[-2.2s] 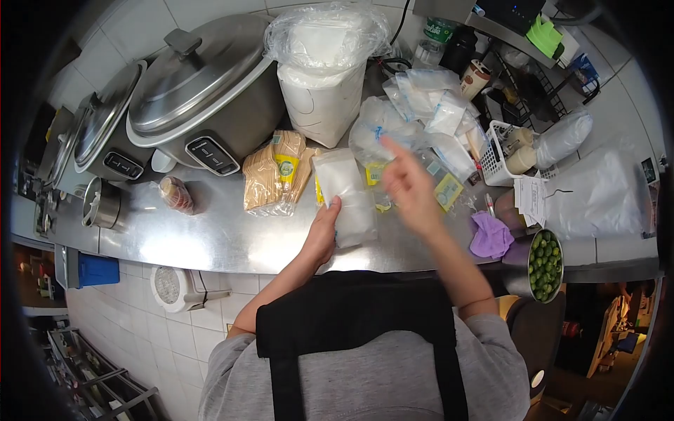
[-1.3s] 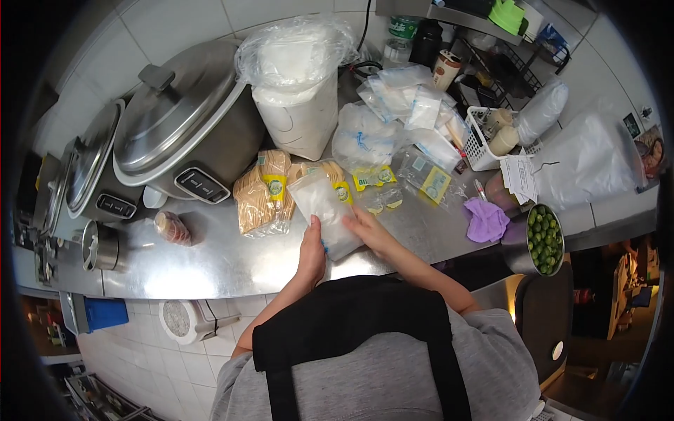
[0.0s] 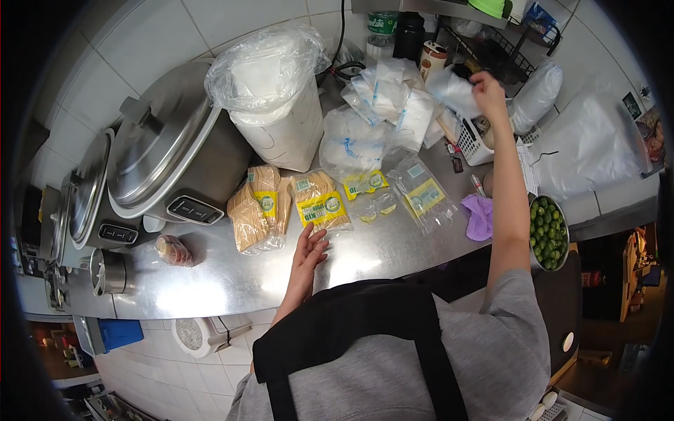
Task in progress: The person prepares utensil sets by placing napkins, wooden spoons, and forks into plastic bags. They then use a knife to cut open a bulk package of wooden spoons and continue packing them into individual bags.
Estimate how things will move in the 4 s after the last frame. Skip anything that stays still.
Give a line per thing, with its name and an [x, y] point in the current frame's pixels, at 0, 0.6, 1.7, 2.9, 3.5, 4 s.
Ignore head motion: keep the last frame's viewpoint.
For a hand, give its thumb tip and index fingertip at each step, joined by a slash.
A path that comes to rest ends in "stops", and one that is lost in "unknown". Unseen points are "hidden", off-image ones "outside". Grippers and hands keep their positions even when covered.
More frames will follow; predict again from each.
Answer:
clear bag with napkin and utensils: [455, 93] [437, 109] stops
empty clear wrapper with yellow label: [368, 192] [368, 192] [377, 233] [403, 256] [402, 255] [412, 245]
flat empty wrapper with yellow label: [422, 196] [416, 197] [420, 201] [402, 199] [404, 204] [405, 206]
left hand: [320, 244]/[311, 224] [323, 253]/[325, 236] [367, 251]/[373, 243] [400, 238]/[421, 217] [402, 245]/[425, 226] [394, 243]/[422, 220]
right hand: [471, 93]/[469, 83] [427, 204]/[442, 181] [365, 286]/[364, 265] [417, 248]/[409, 233] [408, 239]/[402, 230] [416, 225]/[410, 206]

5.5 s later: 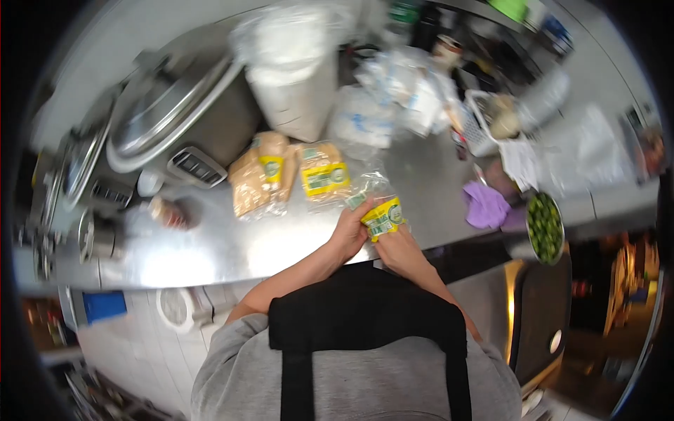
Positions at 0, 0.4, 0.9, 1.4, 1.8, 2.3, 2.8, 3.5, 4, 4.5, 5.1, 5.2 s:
empty clear wrapper with yellow label: [382, 216] [337, 232] [244, 249] [198, 243] [203, 238] stops
flat empty wrapper with yellow label: [374, 200] [333, 206] [236, 244] [195, 236] [199, 233] [199, 233] [199, 233] [199, 233] [199, 233] [199, 233] hidden hidden
pack of wooden spoons: [324, 174] [324, 174] [324, 174] [324, 174] [324, 174] [324, 174] [319, 190] [265, 262] [245, 267] [247, 270] [239, 287] [239, 293]
pack of wooden forks: [249, 185] [249, 185] [249, 185] [249, 185] [249, 185] [249, 185] [249, 185] [244, 185] [275, 174] [317, 186] stops
pack of wooden forks: [272, 159] [272, 159] [272, 159] [272, 159] [272, 159] [272, 159] [272, 159] [272, 159] [272, 159] [267, 166] [261, 152] [260, 148]
left hand: [370, 194]/[380, 195] [331, 211]/[330, 200] [214, 234]/[211, 234] [240, 219]/[214, 208] [232, 208]/[218, 191] [307, 217]/[300, 200] [301, 228]/[276, 200] [250, 267]/[255, 263] [226, 277]/[232, 271] [226, 281]/[234, 276] [222, 310]/[225, 299] [223, 314]/[223, 303]
right hand: [382, 241]/[373, 222] [337, 220]/[340, 197] [307, 253]/[312, 252] [406, 198]/[409, 179] [473, 205]/[482, 195] [388, 194]/[388, 180] [333, 184]/[333, 183] [269, 205]/[254, 201] [281, 129]/[279, 127] [276, 185]/[260, 182] [260, 170]/[258, 162] [258, 165]/[255, 159]

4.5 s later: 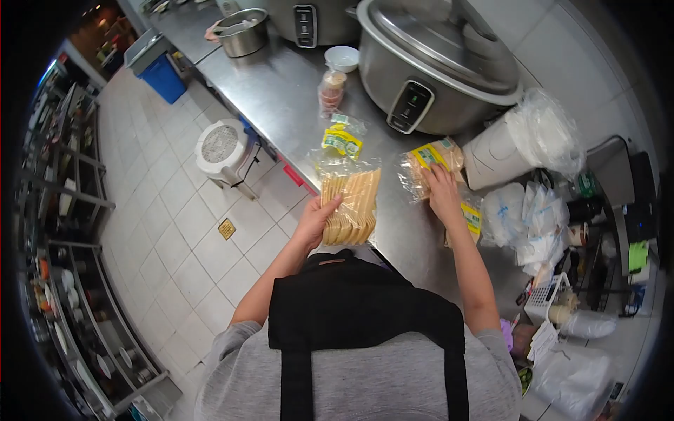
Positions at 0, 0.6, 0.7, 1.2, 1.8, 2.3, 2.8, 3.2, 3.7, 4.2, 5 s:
pack of wooden spoons: [349, 204] [328, 207] [322, 210] [270, 241] [191, 278] [145, 331] [108, 330] [97, 336] [79, 359] [85, 375] [84, 378]
pack of wooden forks: [431, 163] [438, 151] [441, 149] [443, 133] [302, 169] [143, 316] hidden hidden hidden hidden hidden
left hand: [337, 194]/[345, 198] [310, 208]/[318, 203] [305, 211]/[312, 203] [249, 251]/[258, 243] [166, 295]/[176, 285] [132, 343]/[134, 333] [101, 337]/[99, 334] [90, 339]/[93, 337] [77, 364]/[79, 363] [82, 382]/[87, 383] [77, 368]/[76, 373]
right hand: [434, 185]/[429, 170] [438, 164]/[442, 158] [444, 161]/[445, 155] [462, 129]/[460, 121] [273, 150]/[278, 149] [115, 315]/[122, 319] [91, 326]/[91, 323] [84, 339]/[84, 336] [71, 362]/[72, 359] [81, 376]/[82, 374] [72, 365]/[74, 367]

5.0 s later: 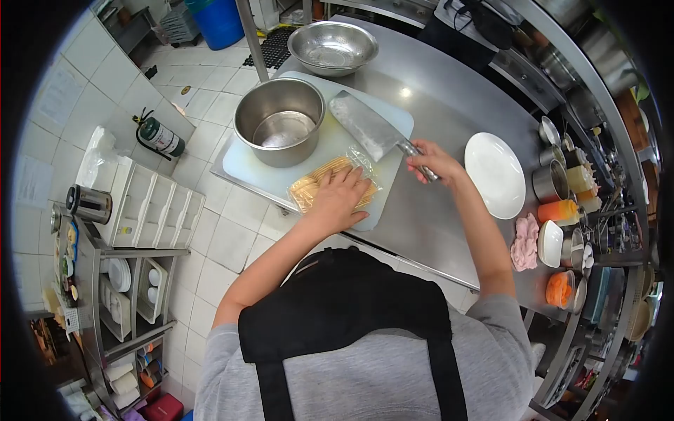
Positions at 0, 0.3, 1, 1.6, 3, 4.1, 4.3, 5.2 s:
pack of wooden spoons: [330, 185] [331, 186] [327, 191] [327, 191] [333, 200] [338, 197] [335, 200] [328, 238]
steel cleaver: [369, 127] [380, 159] [365, 173] [358, 172] [369, 168] [394, 125] stops
left hand: [360, 205]/[366, 175] [346, 209]/[359, 192] [333, 216]/[352, 198] [335, 220]/[356, 195] [341, 216]/[366, 207] [344, 198]/[331, 166] [341, 204]/[332, 182] [332, 236]/[323, 216]
right hand: [409, 163]/[407, 154] [423, 219]/[419, 188] [402, 240]/[401, 200] [398, 239]/[393, 200] [396, 236]/[401, 195] [399, 169]/[410, 145] [402, 166]/[412, 146] [317, 178]/[326, 191]

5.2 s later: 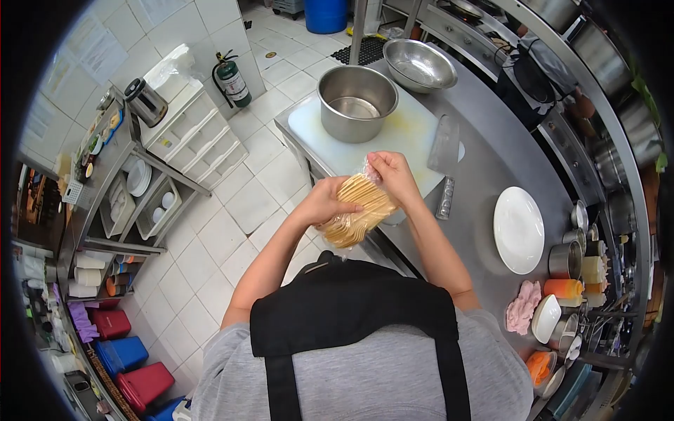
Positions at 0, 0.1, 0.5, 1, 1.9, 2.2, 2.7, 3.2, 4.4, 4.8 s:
pack of wooden spoons: [356, 209] [351, 215] [366, 226] [362, 228] [365, 231] [334, 252] [298, 279] [227, 265] [154, 173] [138, 194]
clear plastic strip: [369, 168] [363, 167] [381, 177] [396, 194] [397, 194] [370, 222] [381, 190] [241, 233] hidden hidden
left hand: [361, 209]/[360, 190] [356, 214]/[360, 194] [363, 222]/[372, 203] [357, 225]/[373, 210] [359, 229]/[374, 219] [342, 261]/[356, 252] [308, 283]/[314, 276] [241, 265]/[245, 259] [150, 170]/[150, 170] [137, 195]/[136, 196]
right hand: [370, 153]/[372, 168] [370, 167]/[378, 180] [392, 179]/[394, 189] [411, 189]/[414, 207] [410, 197]/[409, 209] [375, 218]/[373, 231] [404, 181]/[412, 194] [241, 238]/[253, 232] [345, 111]/[349, 107] [259, 116]/[259, 115]

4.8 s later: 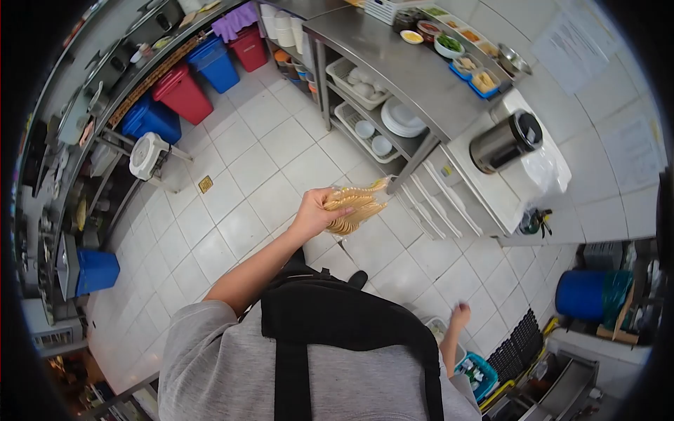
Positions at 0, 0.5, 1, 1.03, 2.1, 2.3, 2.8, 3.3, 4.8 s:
empty clear wrapper with yellow label: hidden hidden [162, 43] [162, 43] [162, 43] [162, 43] [162, 43] [162, 43] [213, 11]
pack of wooden spoons: [353, 207] [235, 151] [207, 111] [206, 107] [178, 45] [180, 35] [175, 26] [178, 27] outside
left hand: [350, 209]/[350, 201] [230, 151]/[229, 146] [202, 104]/[202, 103] [201, 100]/[200, 98] [174, 41]/[175, 40] [174, 29]/[174, 29] [173, 19]/[170, 19] [177, 24]/[177, 25] outside
right hand: [457, 306]/[459, 303] [236, 120]/[234, 113] [201, 87]/[199, 82] [199, 84]/[196, 78] [190, 25]/[190, 25] [193, 24]/[194, 24] [207, 9]/[207, 8] [218, 1]/[218, 1] outside

